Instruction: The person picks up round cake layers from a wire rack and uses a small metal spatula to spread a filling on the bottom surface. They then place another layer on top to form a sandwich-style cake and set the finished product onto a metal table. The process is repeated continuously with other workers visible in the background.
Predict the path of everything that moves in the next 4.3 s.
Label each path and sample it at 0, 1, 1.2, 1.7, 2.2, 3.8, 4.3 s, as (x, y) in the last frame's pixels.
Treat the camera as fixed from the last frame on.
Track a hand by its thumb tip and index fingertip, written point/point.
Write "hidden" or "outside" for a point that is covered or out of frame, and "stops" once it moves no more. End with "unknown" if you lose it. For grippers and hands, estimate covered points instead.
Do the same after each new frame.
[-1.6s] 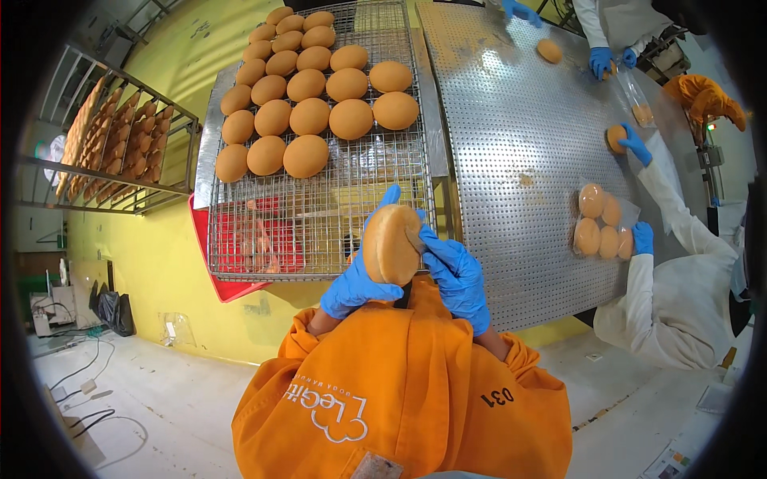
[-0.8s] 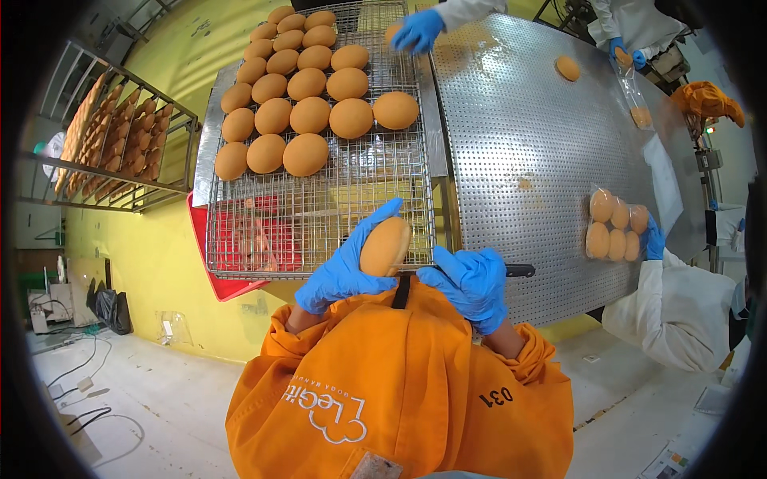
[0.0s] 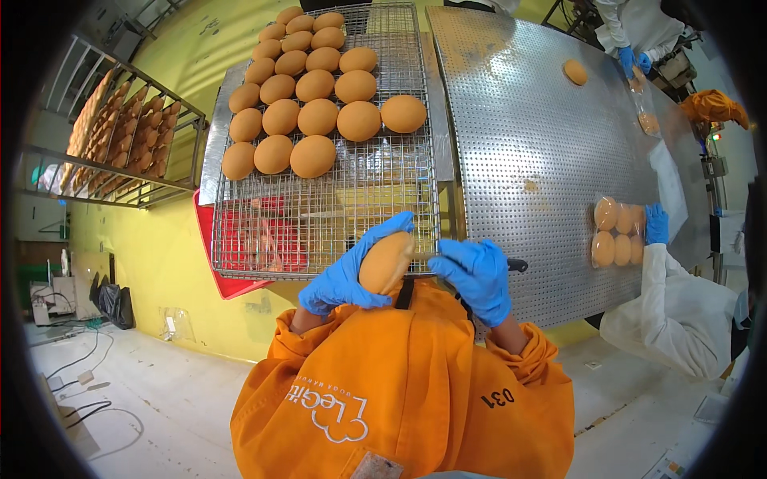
black-handled metal spatula knife: (458, 260) (455, 267) (495, 235) (432, 243) (430, 231) (408, 247) (412, 249)
round golden bun: (386, 262) (446, 211) (575, 106) stops
round golden bun: (313, 157) (313, 157) (315, 151) (377, 207) (386, 230) (364, 226) (356, 225)
left hand: (390, 299)/(399, 215) (418, 223)/(412, 192) (352, 151)/(324, 119) (330, 179)/(383, 175) (344, 201)/(388, 189) (331, 211)/(355, 180) (324, 210)/(350, 182)
right hand: (435, 260)/(444, 248) (454, 210)/(452, 200) (520, 191)/(494, 191) (443, 250)/(429, 269) (427, 237)/(437, 246) (411, 254)/(423, 267) (413, 262)/(428, 272)

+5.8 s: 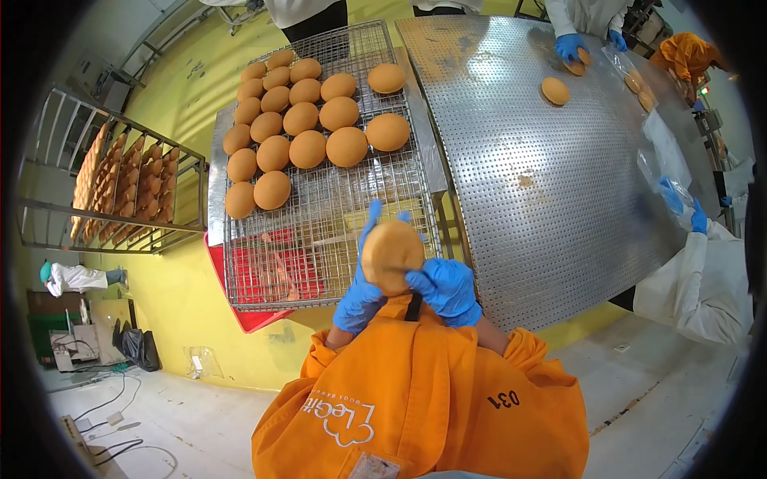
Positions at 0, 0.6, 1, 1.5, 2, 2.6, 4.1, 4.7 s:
black-handled metal spatula knife: (413, 273) (423, 251) (407, 275) (429, 272) (433, 253) (514, 234) (410, 262) (428, 258)
round golden bun: (392, 255) (388, 252) (380, 259) (412, 280) (389, 254) (533, 142) hidden hidden
round golden bun: (272, 190) (272, 190) (272, 190) (272, 190) (272, 190) (275, 192) (349, 230) (391, 252)
left hand: (385, 283)/(374, 209) (339, 240)/(382, 208) (357, 276)/(358, 214) (402, 321)/(393, 217) (411, 296)/(363, 195) (304, 205)/(274, 168) (317, 241)/(350, 191) (388, 287)/(398, 207)
right hand: (409, 269)/(428, 274) (419, 259)/(436, 269) (407, 272)/(426, 276) (408, 276)/(429, 265) (417, 261)/(419, 242) (529, 197)/(519, 191) (409, 263)/(426, 268) (402, 273)/(417, 207)

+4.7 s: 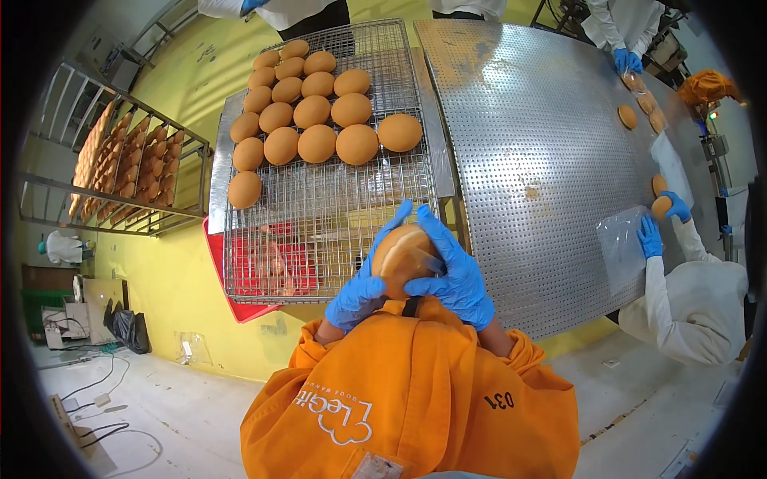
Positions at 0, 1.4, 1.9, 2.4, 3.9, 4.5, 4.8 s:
black-handled metal spatula knife: (435, 266) (463, 262) (462, 238) (443, 265) (420, 269) (438, 251) (450, 234)
round golden bun: (404, 260) (407, 269) (371, 243) (413, 218) (579, 150) hidden hidden
round golden bun: (244, 189) (244, 189) (244, 189) (244, 189) (366, 252) (357, 262) (363, 248)
left hand: (395, 293)/(409, 212) (415, 307)/(415, 227) (334, 224)/(392, 210) (372, 238)/(360, 204) (336, 229)/(373, 222) (330, 231)/(374, 221) (326, 232)/(372, 211)
right hand: (408, 278)/(428, 213) (447, 276)/(480, 281) (462, 241)/(469, 247) (428, 223)/(434, 207) (397, 269)/(423, 273) (420, 251)/(439, 259) (440, 234)/(438, 209)

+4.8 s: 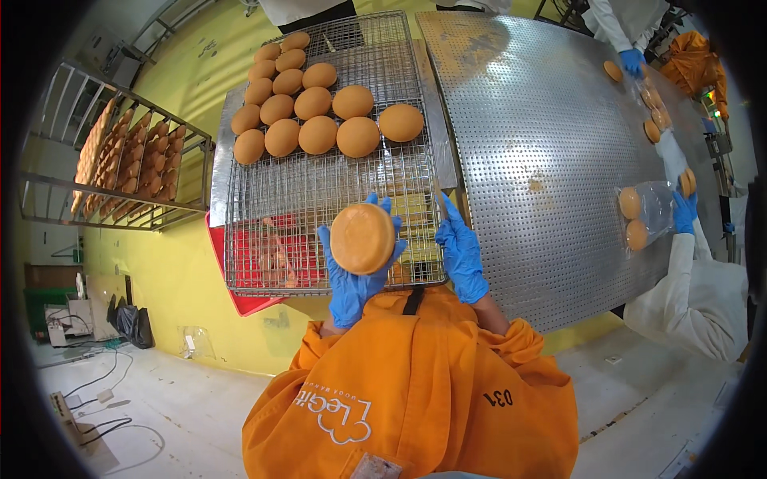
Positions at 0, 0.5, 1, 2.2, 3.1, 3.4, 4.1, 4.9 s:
black-handled metal spatula knife: (451, 225) (439, 229) (435, 239) (430, 252) (494, 217) (486, 248) (434, 252) (428, 259)
round golden bun: (362, 238) (381, 239) (391, 249) (411, 219) (534, 133) (614, 104) (614, 104) hidden
round golden bun: (400, 122) (400, 122) (400, 122) (400, 122) (402, 120) (429, 138) (386, 227) (393, 246)
left hand: (326, 224)/(373, 201) (349, 224)/(377, 202) (369, 226)/(403, 215) (380, 259)/(370, 197) (437, 160)/(428, 115) (432, 150)/(428, 123) (351, 207)/(385, 183) (361, 218)/(400, 206)
right hand: (441, 225)/(439, 200) (416, 238)/(416, 207) (415, 247)/(409, 219) (417, 239)/(421, 216) (511, 179)/(484, 181) (502, 206)/(470, 227) (404, 240)/(421, 245) (401, 249)/(418, 251)

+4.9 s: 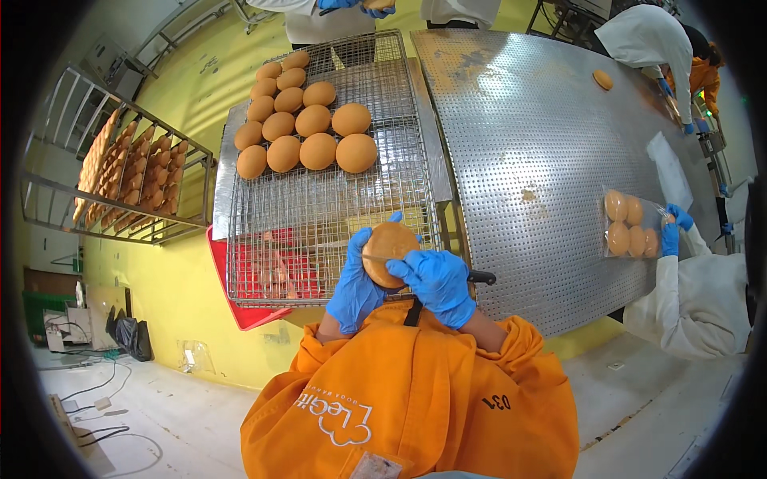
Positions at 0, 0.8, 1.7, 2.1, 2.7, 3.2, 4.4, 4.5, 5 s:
black-handled metal spatula knife: (425, 267) (435, 248) (424, 260) (448, 254) (488, 245) (456, 273) (466, 230) (464, 232) (437, 238)
round golden bun: (391, 254) (387, 245) (398, 233) (399, 224) (524, 180) (587, 151) stops
round golden bun: (356, 153) (356, 153) (356, 153) (356, 153) (360, 147) (386, 194) (383, 240) (380, 236) (388, 224)
left hand: (360, 228)/(398, 218) (393, 266)/(374, 206) (406, 269)/(371, 203) (375, 250)/(370, 203) (388, 155)/(365, 119) (351, 180)/(394, 168) (355, 219)/(396, 207) (346, 221)/(390, 203) (389, 256)/(375, 202)
right hand: (399, 257)/(416, 260) (407, 243)/(419, 252) (406, 251)/(419, 258) (424, 243)/(431, 248) (514, 205)/(493, 203) (465, 249)/(438, 264) (454, 230)/(458, 239) (460, 229)/(459, 238) (431, 251)/(432, 240)

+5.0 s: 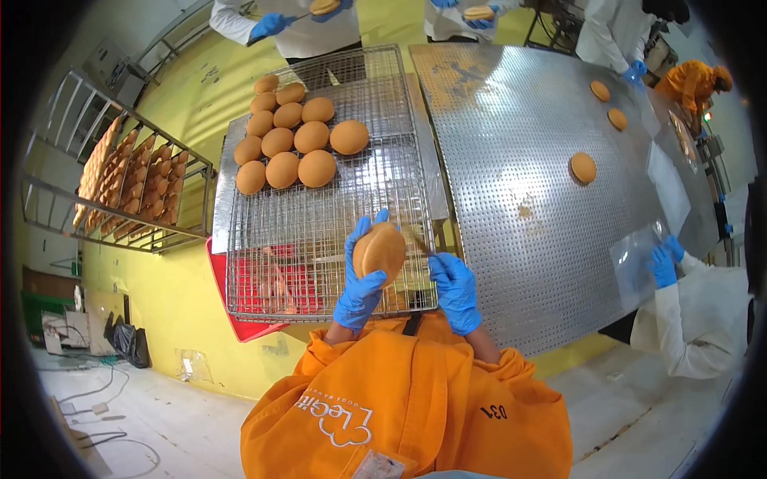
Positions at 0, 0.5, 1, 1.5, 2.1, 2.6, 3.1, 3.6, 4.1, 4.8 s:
black-handled metal spatula knife: (433, 256) (490, 251) (453, 276) (425, 274) (414, 288) (478, 253) (473, 274) (413, 259) (402, 289) (416, 275)
round golden bun: (380, 254) (484, 204) (551, 163) stops
round golden bun: (316, 169) (316, 169) (362, 208) (383, 252) (372, 257) (476, 208) (526, 155) stops
round golden bun: (283, 170) (283, 170) (283, 170) (283, 170) (283, 170) (283, 170) (318, 188) (356, 251) (353, 253) (369, 257)
left hand: (384, 277)/(371, 223) (383, 188)/(374, 159) (352, 199)/(362, 182) (351, 233)/(378, 211) (342, 242)/(368, 220) (387, 192)/(382, 168) (328, 190)/(321, 171) (322, 256)/(349, 204) (322, 249)/(343, 211) (342, 242)/(370, 219)
right hand: (427, 270)/(428, 259) (498, 222)/(481, 221) (453, 251)/(435, 267) (408, 261)/(427, 272) (410, 276)/(415, 274) (485, 219)/(467, 218) (483, 247)/(449, 258) (406, 261)/(405, 257) (394, 280)/(398, 280) (393, 273)/(412, 277)

